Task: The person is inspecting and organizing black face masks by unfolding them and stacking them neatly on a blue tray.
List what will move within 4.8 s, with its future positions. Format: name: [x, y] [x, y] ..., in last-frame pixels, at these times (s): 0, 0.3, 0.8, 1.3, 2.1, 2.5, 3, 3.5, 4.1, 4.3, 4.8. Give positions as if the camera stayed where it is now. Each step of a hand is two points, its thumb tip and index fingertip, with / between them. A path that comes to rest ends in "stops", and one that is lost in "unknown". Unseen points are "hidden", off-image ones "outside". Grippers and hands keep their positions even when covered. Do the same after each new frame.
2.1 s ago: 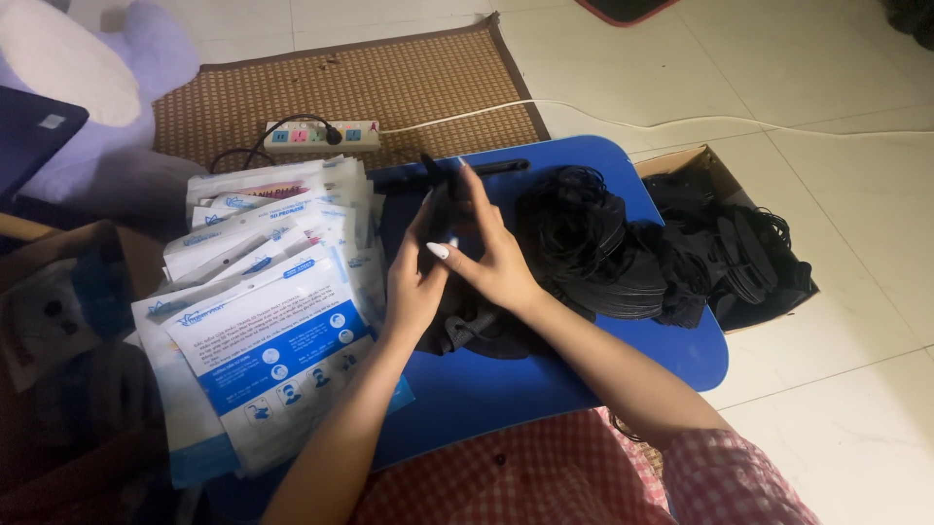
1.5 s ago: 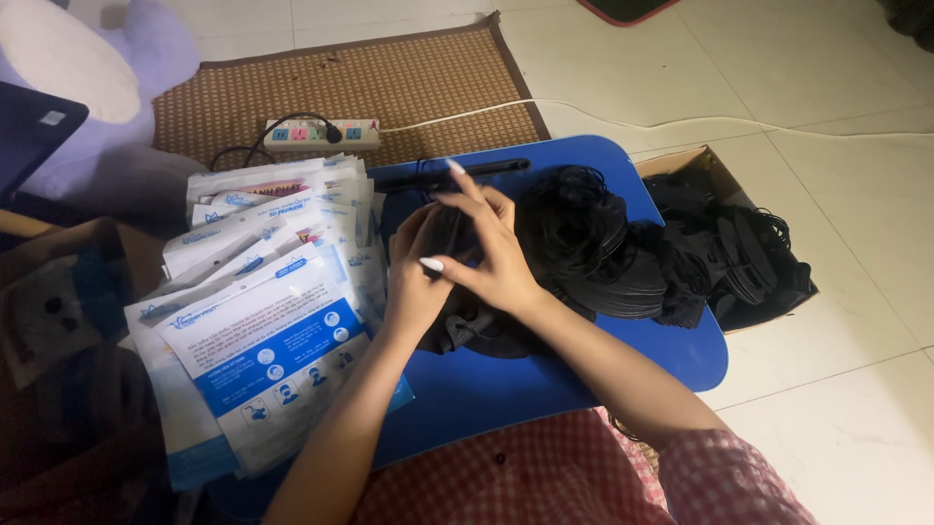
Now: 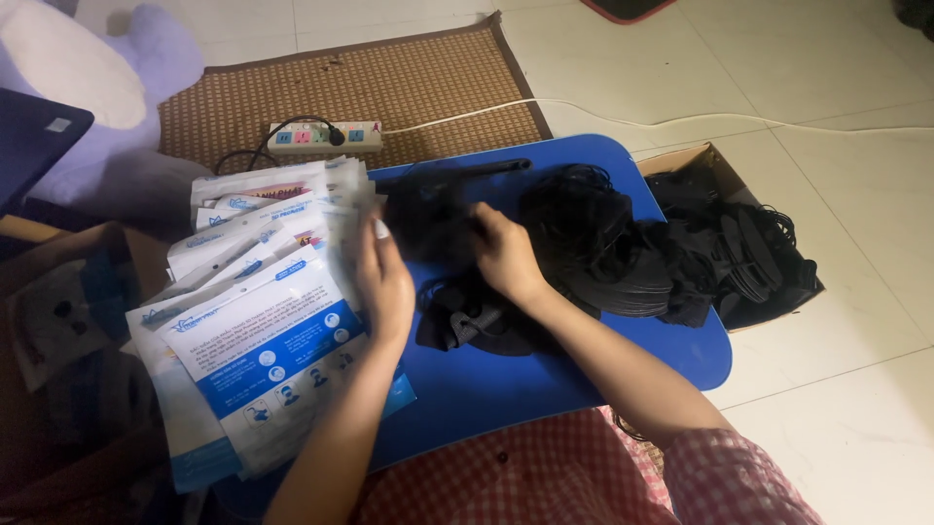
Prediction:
stack of black face masks: [430, 219] [431, 226] [437, 201] [435, 212] [471, 188] [493, 175] [496, 175] [479, 186] [447, 224] [454, 222] [461, 231]
white and blue mask pouch: [270, 357] [270, 357] [270, 357] [270, 357] [310, 367] [345, 218] [335, 195] [331, 185] [331, 159] [339, 153] [387, 153]
left hand: [389, 230]/[379, 207] [396, 233]/[394, 211] [413, 226]/[409, 220] [414, 233]/[409, 221] [284, 294]/[280, 287] [246, 268]/[242, 262] [379, 286]/[384, 276] [377, 264]/[374, 240] [385, 210]/[388, 202] [403, 214]/[403, 199] [423, 226]/[429, 208]
right hand: [471, 239]/[463, 218] [467, 248]/[461, 216] [488, 203]/[473, 227] [471, 214]/[459, 201] [483, 207]/[484, 213] [502, 194]/[498, 200] [507, 191]/[505, 200] [495, 204]/[494, 210] [469, 240]/[470, 245] [477, 237]/[478, 242] [482, 240]/[483, 246]

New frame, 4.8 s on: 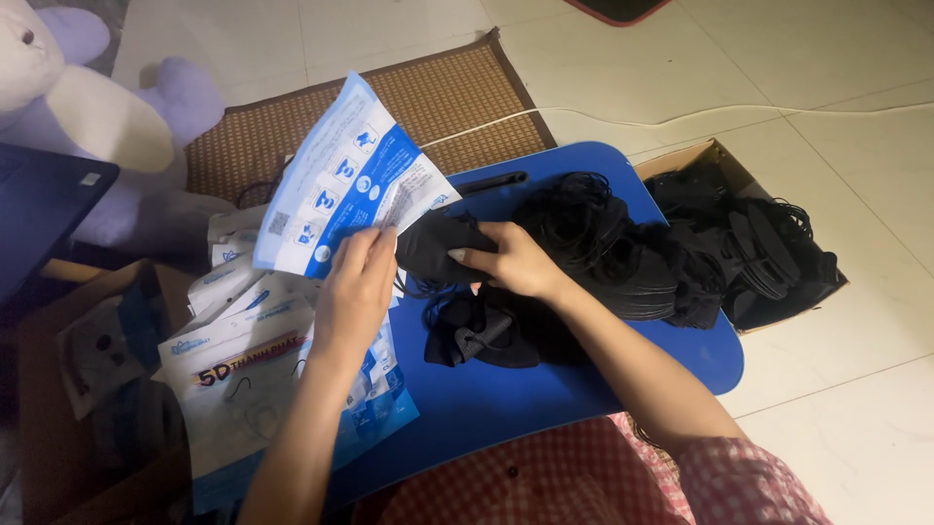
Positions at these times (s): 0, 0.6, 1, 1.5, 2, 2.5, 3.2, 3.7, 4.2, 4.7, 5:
stack of black face masks: [438, 248] [457, 244] [441, 257] [464, 260] [466, 252] hidden hidden hidden hidden hidden hidden
white and blue mask pouch: [350, 182] [388, 265] [319, 175] [379, 233] [363, 197] [398, 216] [313, 158] [401, 237] [424, 291] stops
stack of black face masks: [582, 238] [582, 238] [582, 238] [582, 238] [582, 238] [582, 238] [582, 238] [558, 240] [538, 243] [462, 209] [435, 227]
left hand: [396, 248]/[399, 230] [429, 255]/[438, 245] [399, 245]/[406, 236] [433, 266]/[443, 257] [433, 267]/[442, 255] [475, 322]/[453, 253] [279, 199]/[284, 181] [379, 239]/[373, 207] [405, 261]/[411, 232] [409, 267]/[411, 250] [461, 272]/[421, 223]
right hand: [459, 255]/[461, 261] [458, 253]/[455, 254] [459, 259]/[460, 258] [458, 257]/[448, 255] [450, 254]/[454, 264] [468, 224]/[459, 225] [527, 176]/[507, 148] [513, 282]/[514, 225] [522, 213]/[515, 190] [512, 173]/[507, 168] [455, 215]/[460, 181]

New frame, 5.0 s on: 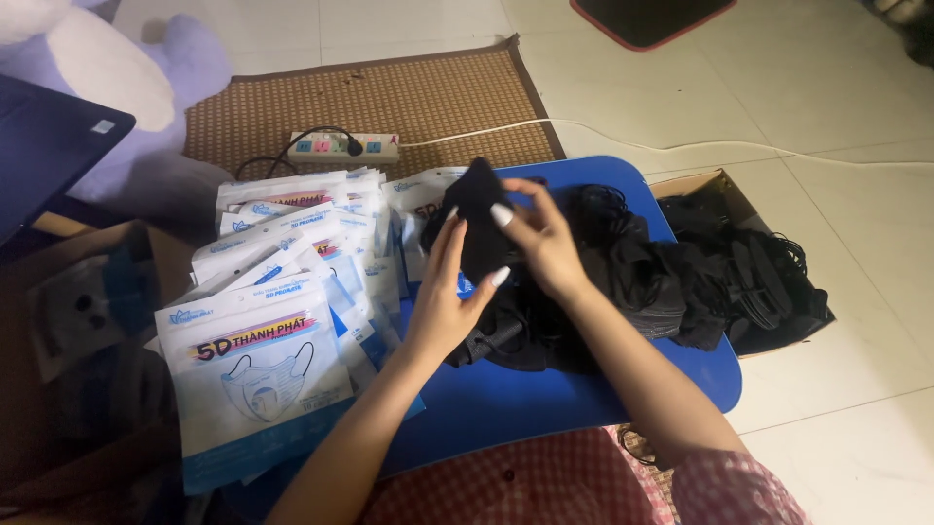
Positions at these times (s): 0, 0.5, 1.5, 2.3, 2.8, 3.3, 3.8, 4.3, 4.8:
stack of black face masks: [474, 222] [451, 229] [442, 211] [449, 207] stops
left hand: [496, 269]/[464, 215] [446, 240]/[443, 228] [427, 234]/[430, 212] [418, 233]/[424, 207] stops
right hand: [495, 212]/[501, 179] [503, 222]/[496, 199] [455, 268]/[467, 203] [505, 240]/[490, 202] [456, 269]/[479, 199] [507, 238]/[503, 187] [492, 242]/[481, 202] [458, 265]/[479, 196] [503, 233]/[500, 185]

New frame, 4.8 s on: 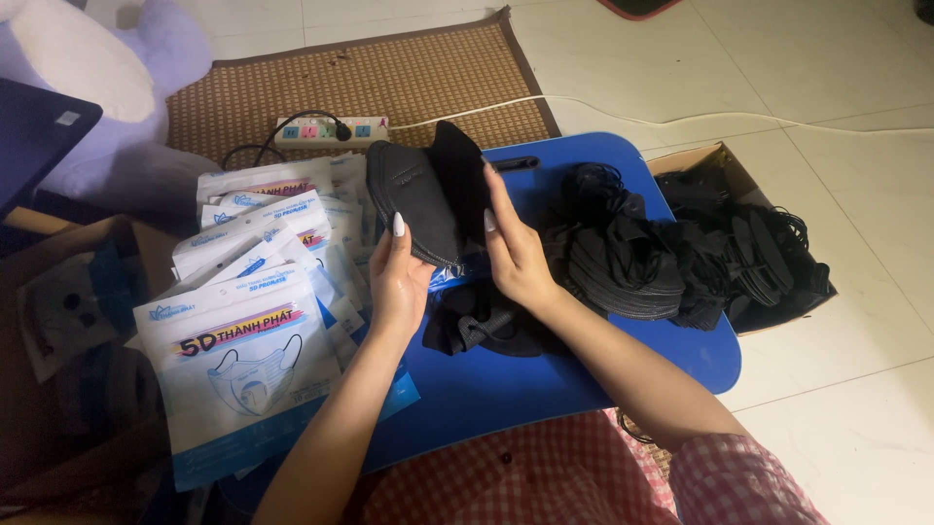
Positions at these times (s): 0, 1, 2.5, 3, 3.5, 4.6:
right hand: [490, 221]/[485, 170] [486, 225]/[473, 180] [492, 222]/[474, 176] [477, 229]/[469, 181] [457, 244]/[468, 180] [488, 223]/[476, 178]

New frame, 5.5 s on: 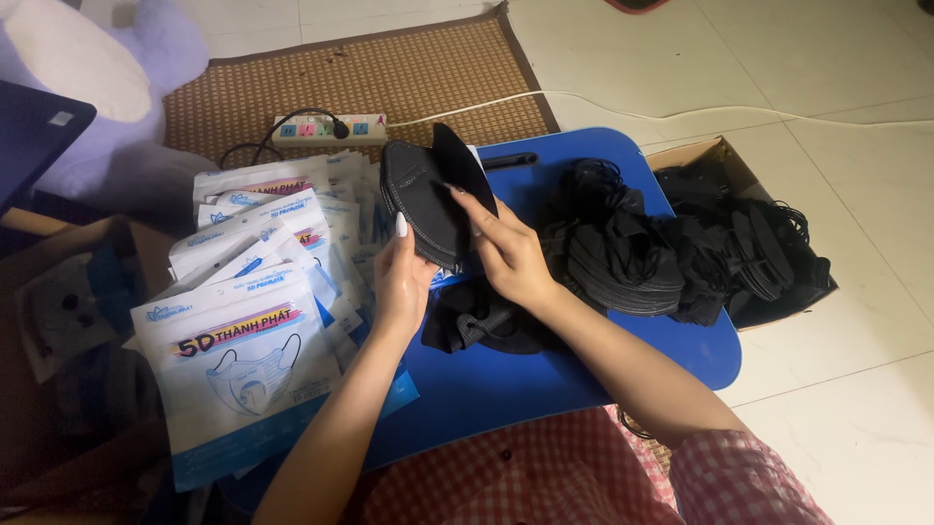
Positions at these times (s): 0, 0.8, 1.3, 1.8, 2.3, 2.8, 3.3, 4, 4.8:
left hand: [406, 225]/[423, 201] [404, 224]/[426, 203] [403, 223]/[426, 202] [401, 223]/[424, 201] [398, 225]/[422, 204] [399, 223]/[422, 202] [392, 224]/[420, 201] stops
right hand: [478, 227]/[454, 194] [484, 223]/[483, 169] [492, 220]/[477, 172] [482, 223]/[476, 173] [443, 258]/[474, 172] [485, 222]/[487, 165] [487, 224]/[469, 176] [486, 224]/[469, 178] [437, 272]/[463, 177]

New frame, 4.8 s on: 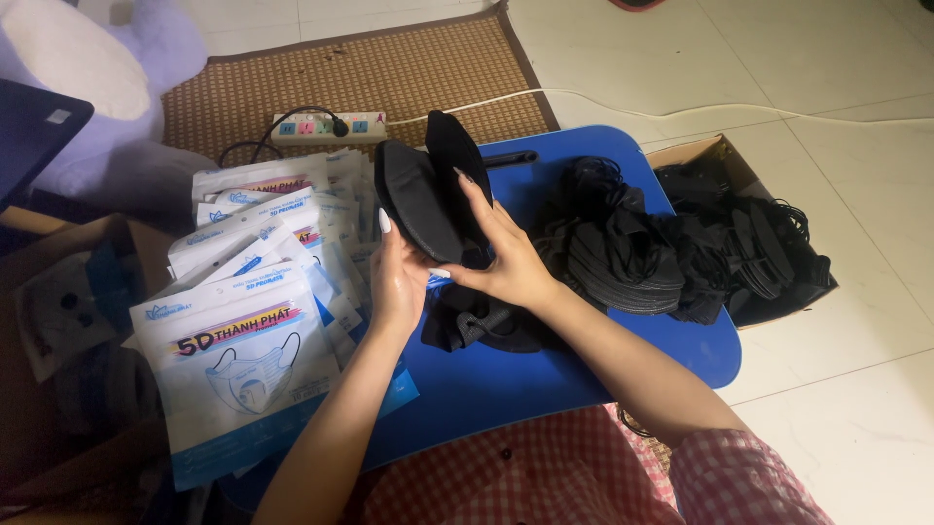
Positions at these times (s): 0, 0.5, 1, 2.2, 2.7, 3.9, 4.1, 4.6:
stack of black face masks: [435, 190] [435, 187] [438, 187] [440, 187] [413, 198] [440, 211] [406, 207] [436, 206]
left hand: [384, 223]/[421, 208] [385, 222]/[418, 199] [392, 223]/[422, 197] [404, 226]/[423, 207] [417, 224]/[409, 207] [435, 238]/[425, 216] [408, 227]/[393, 212] [421, 226]/[421, 204]
right hand: [436, 270]/[462, 175] [492, 222]/[479, 171] [485, 227]/[466, 194] [487, 216]/[495, 155] [442, 259]/[429, 219] [454, 238]/[466, 180] [486, 215]/[491, 172] [442, 246]/[439, 192]

